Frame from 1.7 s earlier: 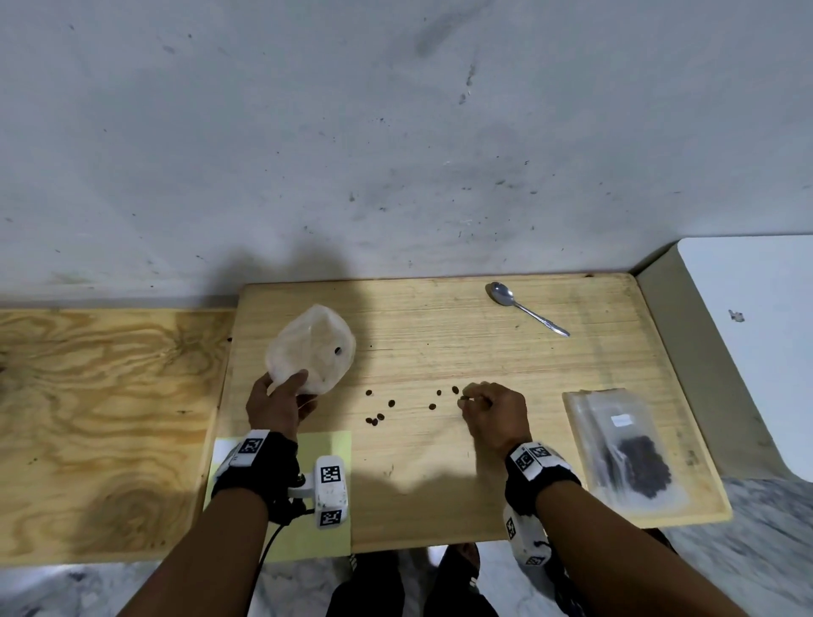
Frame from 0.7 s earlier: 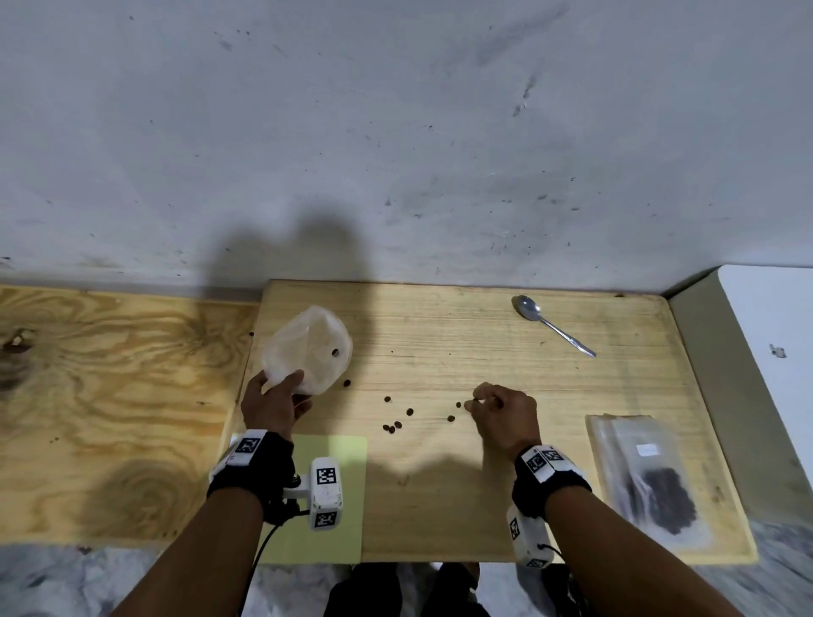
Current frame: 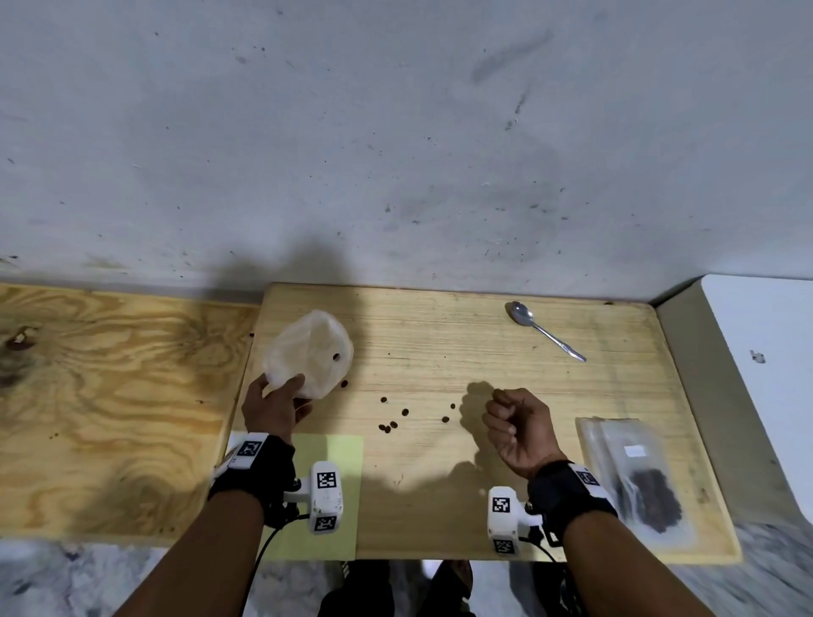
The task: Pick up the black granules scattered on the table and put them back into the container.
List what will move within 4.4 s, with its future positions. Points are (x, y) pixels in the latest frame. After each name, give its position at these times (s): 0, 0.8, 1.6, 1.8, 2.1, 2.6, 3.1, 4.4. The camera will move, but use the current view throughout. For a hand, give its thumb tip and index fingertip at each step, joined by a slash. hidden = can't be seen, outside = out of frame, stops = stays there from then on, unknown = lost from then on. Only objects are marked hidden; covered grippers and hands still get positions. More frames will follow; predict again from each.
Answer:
translucent plastic container: (309, 354) (299, 361) (306, 359) (310, 363) (311, 364) (255, 372) (207, 385) (283, 375)
left hand: (302, 376)/(281, 371) (292, 381)/(269, 375) (301, 381)/(278, 376) (305, 386)/(284, 382) (308, 386)/(285, 383) (253, 394)/(227, 390) (201, 410)/(180, 407) (280, 399)/(254, 393)
right hand: (498, 397)/(504, 406) (443, 425)/(447, 428) (480, 405)/(475, 413) (460, 414)/(469, 406) (473, 411)/(469, 416) (429, 361)/(434, 369) (337, 394)/(339, 382) (461, 395)/(466, 399)

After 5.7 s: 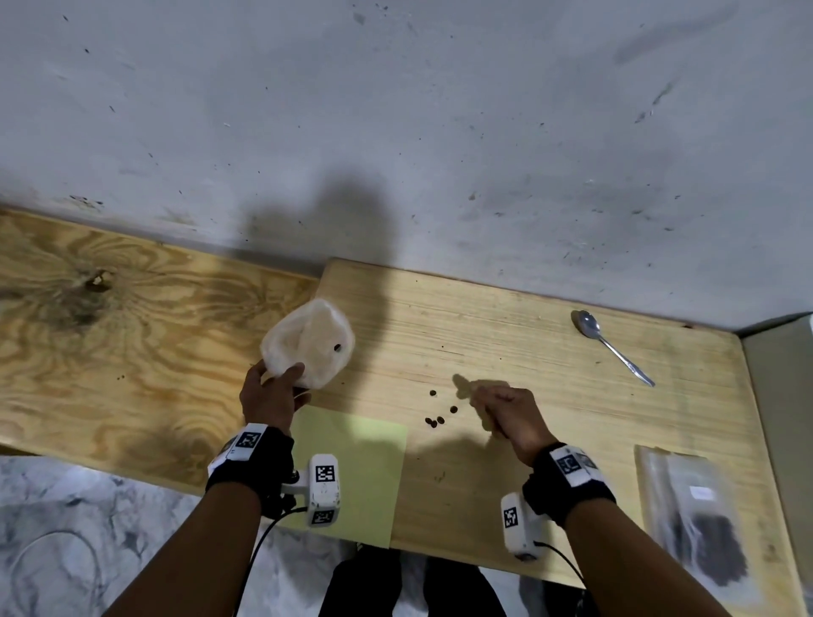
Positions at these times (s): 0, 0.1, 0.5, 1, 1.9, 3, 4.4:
translucent plastic container: (309, 342) (309, 343) (311, 347) (320, 360) (302, 369) (307, 359) (319, 359)
left hand: (303, 365)/(278, 357) (302, 365)/(277, 357) (304, 370)/(280, 360) (315, 383)/(288, 373) (295, 393)/(271, 386) (300, 383)/(277, 374) (311, 382)/(288, 374)
right hand: (473, 387)/(471, 404) (457, 405)/(461, 406) (451, 417)/(452, 409) (513, 402)/(515, 409) (429, 437)/(436, 412) (434, 432)/(439, 420) (443, 447)/(451, 424)

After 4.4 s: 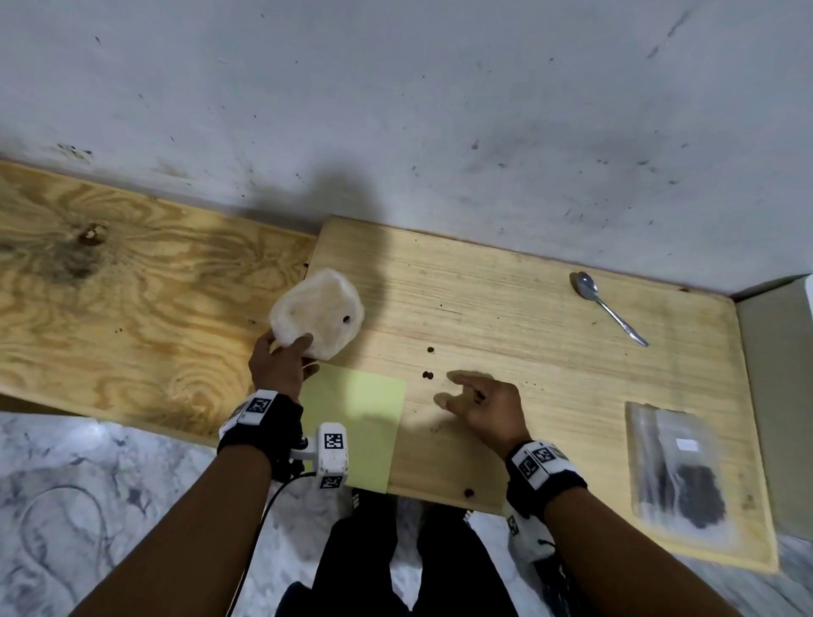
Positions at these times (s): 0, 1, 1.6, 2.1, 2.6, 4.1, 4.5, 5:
translucent plastic container: (318, 313) (307, 313) (292, 316) (291, 316) (294, 328) (246, 334) (266, 326) (320, 324)
black granule: (431, 375) (431, 375) (431, 375) (431, 375) (431, 375) (377, 387) hidden hidden
left hand: (310, 335)/(287, 328) (300, 337)/(276, 329) (285, 337)/(262, 330) (284, 337)/(260, 329) (286, 350)/(262, 342) (237, 358)/(219, 349) (256, 350)/(236, 338) (310, 350)/(288, 337)
right hand: (440, 399)/(448, 378) (480, 352)/(480, 353) (430, 357)/(427, 353) (467, 359)/(458, 363) (419, 382)/(425, 372) (362, 393)/(365, 386) (388, 377)/(384, 394) (502, 388)/(490, 390)

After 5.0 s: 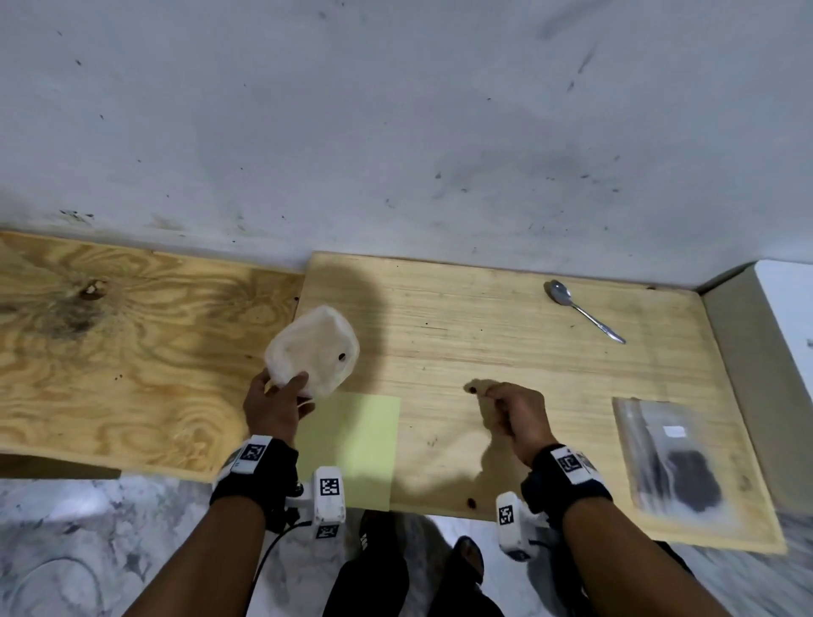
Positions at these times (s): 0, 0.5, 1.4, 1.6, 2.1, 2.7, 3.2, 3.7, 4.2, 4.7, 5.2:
translucent plastic container: (313, 350) (343, 409) (336, 428) (341, 417) (350, 398) (361, 365) (360, 357) (367, 369) (352, 411) (348, 407) (345, 398)
black granule: (473, 389) (489, 397) hidden hidden hidden hidden hidden hidden hidden hidden hidden
black granule: hidden hidden (520, 327) (520, 327) (520, 327) (525, 294) hidden hidden hidden hidden hidden
left hand: (305, 375)/(283, 365) (339, 436)/(311, 427) (334, 455)/(305, 441) (337, 444)/(309, 431) (345, 423)/(321, 410) (357, 385)/(332, 374) (354, 378)/(330, 366) (359, 391)/(335, 376) (342, 436)/(318, 418) (337, 433)/(314, 414) (331, 424)/(308, 403)
right hand: (491, 394)/(479, 396) (465, 400)/(469, 392) (519, 402)/(517, 412) (535, 415)/(526, 410) (516, 309)/(526, 307) (506, 305)/(511, 302) (529, 302)/(520, 309) (508, 425)/(504, 441) (464, 519)/(479, 508) (477, 489)/(474, 500) (509, 409)/(498, 438)

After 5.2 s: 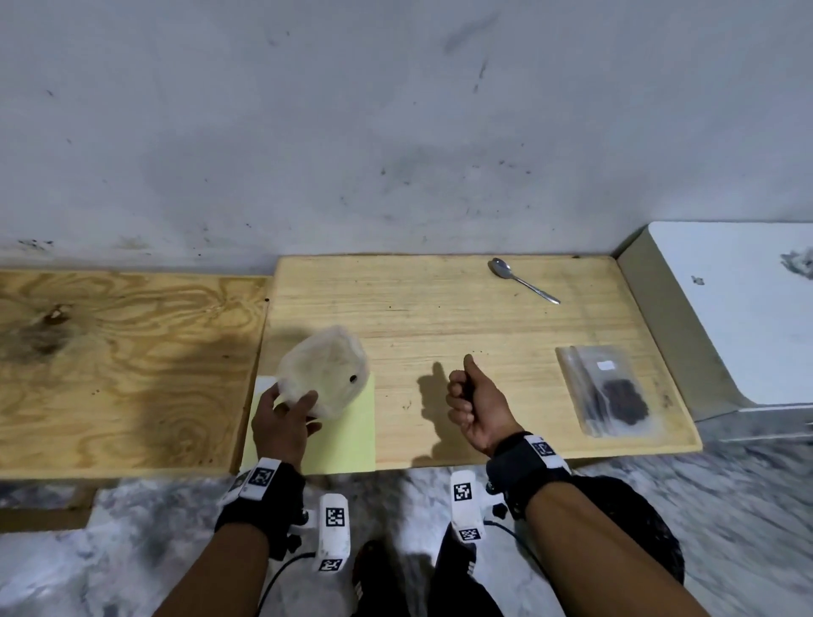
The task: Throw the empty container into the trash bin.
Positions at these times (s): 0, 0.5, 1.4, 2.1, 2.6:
translucent plastic container: (324, 370) (502, 403) (631, 516) (614, 521) (633, 530)
left hand: (313, 392)/(290, 380) (484, 416)/(472, 400) (621, 516)/(603, 504) (607, 521)/(594, 510) (628, 524)/(606, 511)
right hand: (467, 358)/(460, 380) (605, 431)/(603, 465) (680, 574)/(678, 579) (666, 564)/(646, 559) (666, 585)/(646, 584)

